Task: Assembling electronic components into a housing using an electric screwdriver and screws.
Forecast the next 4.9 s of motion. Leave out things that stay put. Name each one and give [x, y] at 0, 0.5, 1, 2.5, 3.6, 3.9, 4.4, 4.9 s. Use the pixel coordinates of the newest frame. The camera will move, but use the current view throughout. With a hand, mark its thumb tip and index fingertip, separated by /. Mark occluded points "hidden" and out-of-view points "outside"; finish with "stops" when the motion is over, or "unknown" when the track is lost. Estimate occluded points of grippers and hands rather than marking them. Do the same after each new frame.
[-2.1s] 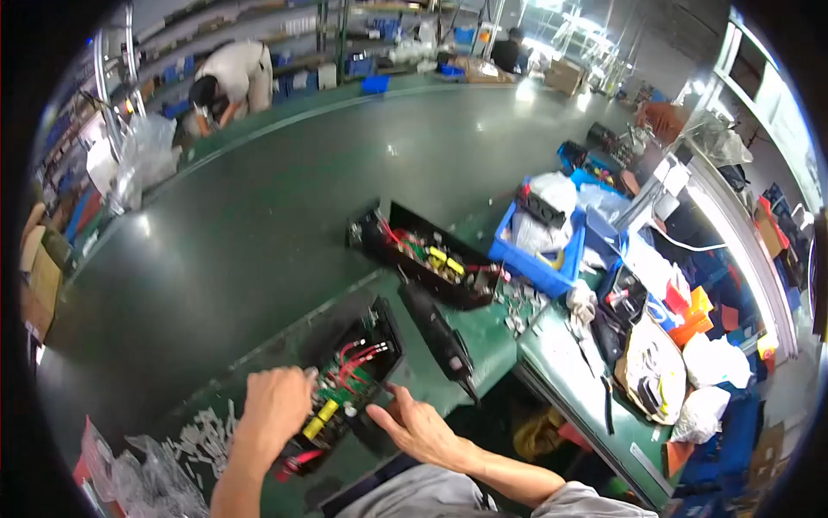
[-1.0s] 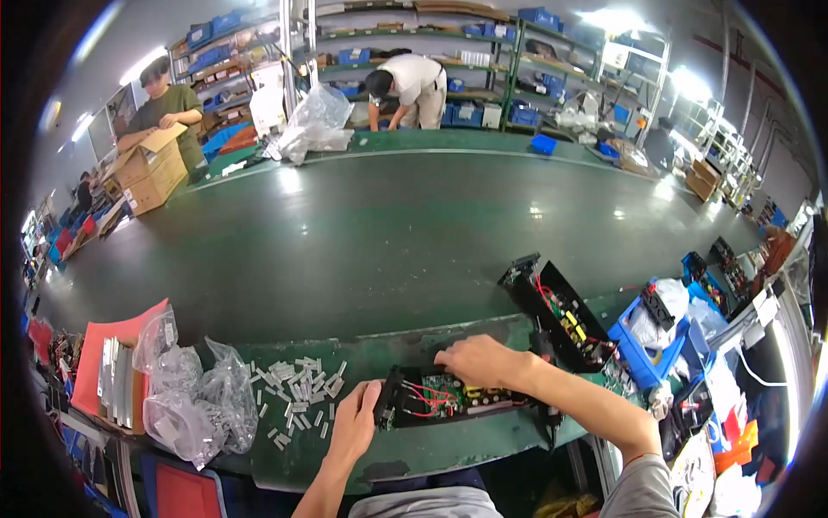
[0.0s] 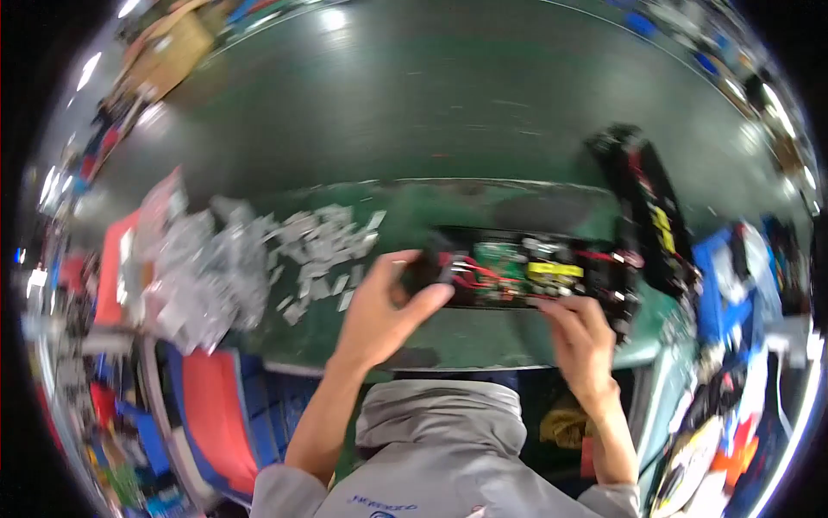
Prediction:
black inverter housing with circuit board: [530, 272] [512, 283] stops
black electric screwdriver: [627, 265] [627, 265] [627, 265] [627, 265] [627, 265] [627, 265] [627, 265] [603, 341]
metal tweezers: hidden hidden hidden [496, 309] [472, 317] [510, 312] [508, 335] [507, 309]
small metal clamp bar: hidden hidden hidden [544, 337] [515, 315] hidden hidden hidden
left hand: [435, 292]/[411, 256] [301, 293]/[293, 283] [314, 309]/[305, 302] [510, 320]/[502, 298] [491, 320]/[488, 309] [517, 319]/[521, 306] [514, 325]/[527, 309] [522, 309]/[520, 299]
right hand: [553, 319]/[545, 306] [545, 326]/[535, 319] [554, 344]/[548, 338] [551, 343]/[548, 329] [565, 313]/[559, 295] [560, 317]/[549, 279] [621, 343]/[639, 317] [570, 391]/[607, 366]

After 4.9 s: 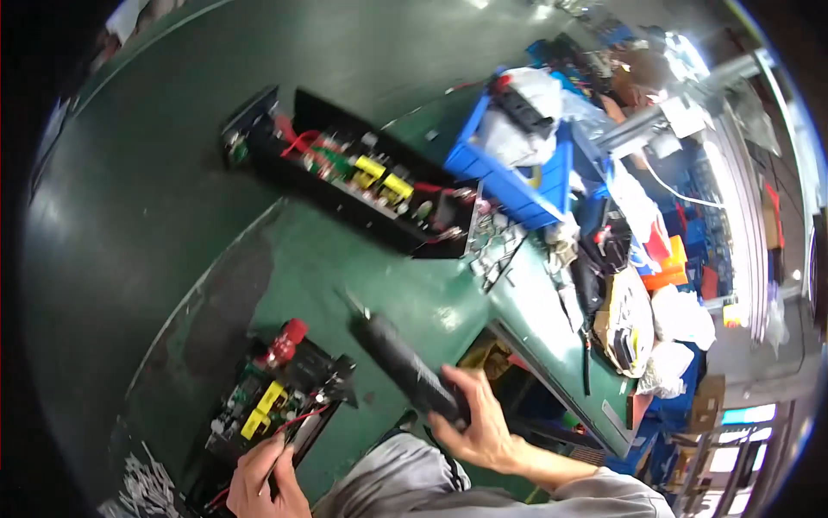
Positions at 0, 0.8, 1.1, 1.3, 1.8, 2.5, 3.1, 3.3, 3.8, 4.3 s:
black electric screwdriver: [408, 369] [391, 463] [393, 464] [393, 459] [412, 463] [412, 462] [403, 465] [403, 463] [391, 461] [387, 460]
metal tweezers: [272, 466] [262, 447] [262, 448] [268, 453] [289, 473] [296, 475] [281, 475] [277, 457] [296, 434] [307, 462]
left hand: [283, 451]/[275, 439] [276, 438]/[268, 434] [277, 438]/[269, 435] [283, 439]/[272, 435] [306, 451]/[283, 439] [313, 452]/[289, 436] [296, 454]/[281, 444] [284, 450]/[270, 442] [291, 433]/[280, 419] [307, 443]/[287, 428]
right hand: [429, 418]/[443, 369] [433, 471]/[407, 459] [436, 468]/[407, 463] [436, 466]/[410, 464] [453, 449]/[422, 486] [468, 448]/[425, 496] [453, 449]/[422, 483] [445, 464]/[420, 485] [418, 498]/[414, 470] [422, 498]/[410, 477]

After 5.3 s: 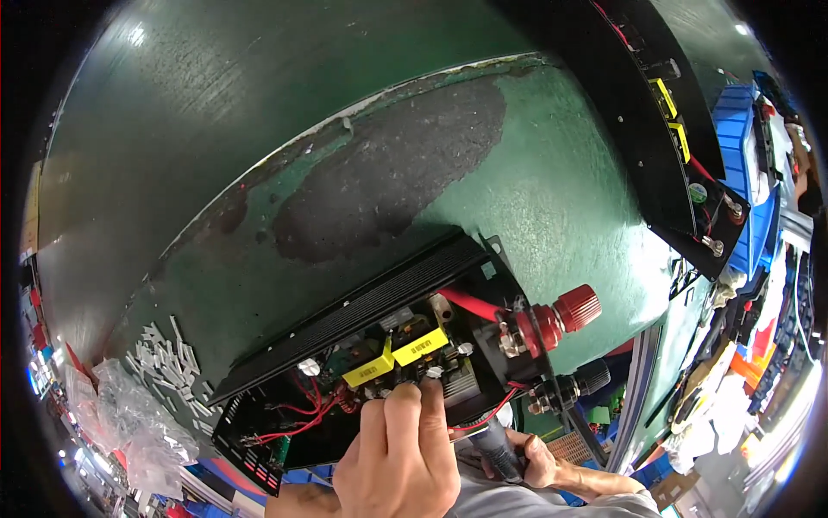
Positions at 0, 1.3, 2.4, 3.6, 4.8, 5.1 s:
black electric screwdriver: [495, 447] [613, 309] [598, 234] stops
metal tweezers: [455, 434] [435, 505] [204, 419] [321, 480] [346, 462] [349, 470]
small metal clamp bar: hidden hidden [210, 412] [420, 435] [388, 412] hidden
left hand: [422, 420]/[432, 385] [438, 480]/[425, 493] [205, 413]/[194, 410] [334, 487]/[312, 468] [364, 432]/[356, 443] [367, 429]/[360, 441]
right hand: [534, 441]/[473, 452] [583, 368]/[610, 318] [496, 424]/[495, 423] [430, 440]/[424, 430] [478, 413]/[469, 411] [614, 331]/[655, 313]

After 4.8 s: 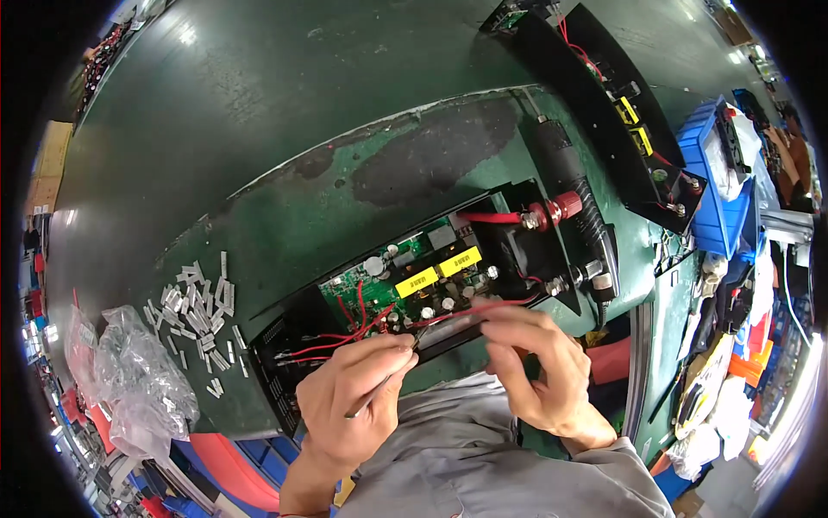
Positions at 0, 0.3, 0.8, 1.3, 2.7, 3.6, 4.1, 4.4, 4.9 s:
black inverter housing with circuit board: [417, 282] [417, 282] [420, 288] [418, 282] [424, 291] [420, 298] [422, 300] [421, 297] [420, 292]
black electric screwdriver: [580, 207] [580, 207] [563, 349] [471, 398] [494, 416] stops
metal tweezers: [379, 382] [380, 394] [365, 356] [364, 345] [379, 395] [435, 377] [424, 392] [427, 385] [430, 381]
left hand: [398, 357]/[395, 353] [399, 359]/[398, 353] [391, 339]/[389, 333] [381, 335]/[379, 323] [401, 370]/[397, 346] [439, 384]/[429, 343] [424, 385]/[417, 341] [418, 384]/[414, 336] [418, 381]/[413, 332]
right hand: [498, 343]/[493, 329] [606, 291]/[636, 265] [529, 412]/[547, 369] [468, 445]/[483, 400] [540, 407]/[465, 447] [499, 452]/[476, 440] [527, 419]/[466, 447] [525, 408]/[462, 453] [518, 408]/[461, 462]

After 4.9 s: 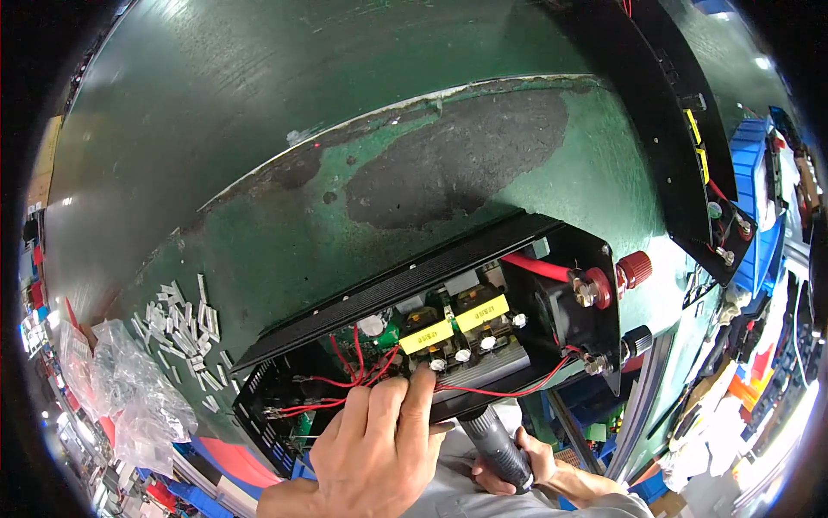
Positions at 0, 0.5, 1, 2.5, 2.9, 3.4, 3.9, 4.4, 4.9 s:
black inverter housing with circuit board: [432, 334] [433, 335] [413, 329] [490, 364] [439, 409] outside [441, 373] [434, 382] [437, 380]
black electric screwdriver: [495, 447] [489, 449] [498, 438] [645, 304] stops
metal tweezers: [437, 427] [428, 441] [425, 410] [378, 377] [394, 428] outside [570, 398] [526, 364] [498, 387]
left hand: [424, 421]/[422, 376] [417, 417]/[422, 379] [422, 399]/[419, 364] [420, 386]/[387, 371] [421, 419]/[379, 434] outside/[477, 489] [387, 377]/[365, 356] [389, 368]/[389, 353] [369, 344]/[370, 319]
right hand: [523, 426]/[461, 475] [519, 453]/[473, 462] [533, 433]/[476, 444] [567, 403]/[554, 392] [560, 379]/[609, 343] [442, 503]/[443, 508] [530, 406]/[535, 386] [492, 366]/[493, 344] [483, 380]/[475, 368]

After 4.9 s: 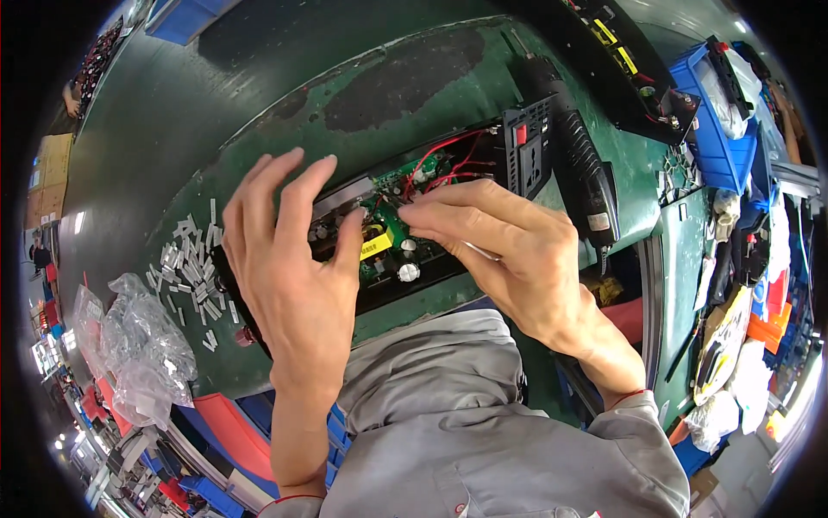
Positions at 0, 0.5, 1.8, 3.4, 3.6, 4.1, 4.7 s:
black inverter housing with circuit board: [386, 227] [386, 225] [390, 222] [388, 225] [388, 222] [403, 232] [402, 220]
metal tweezers: [446, 236] [423, 221] [431, 217] [443, 229] [518, 234] [641, 200] [632, 180]
left hand: [336, 218]/[325, 164] [351, 214]/[329, 166] [356, 204]/[342, 166] [360, 199]/[348, 166] [356, 202]/[343, 166] [337, 217]/[325, 177] [354, 250]/[341, 210]
right hand: [434, 236]/[415, 205] [435, 247]/[408, 218] [434, 248]/[409, 213] [435, 245]/[420, 214] [508, 260]/[508, 246] [605, 210]/[619, 196] [697, 274]/[710, 261]

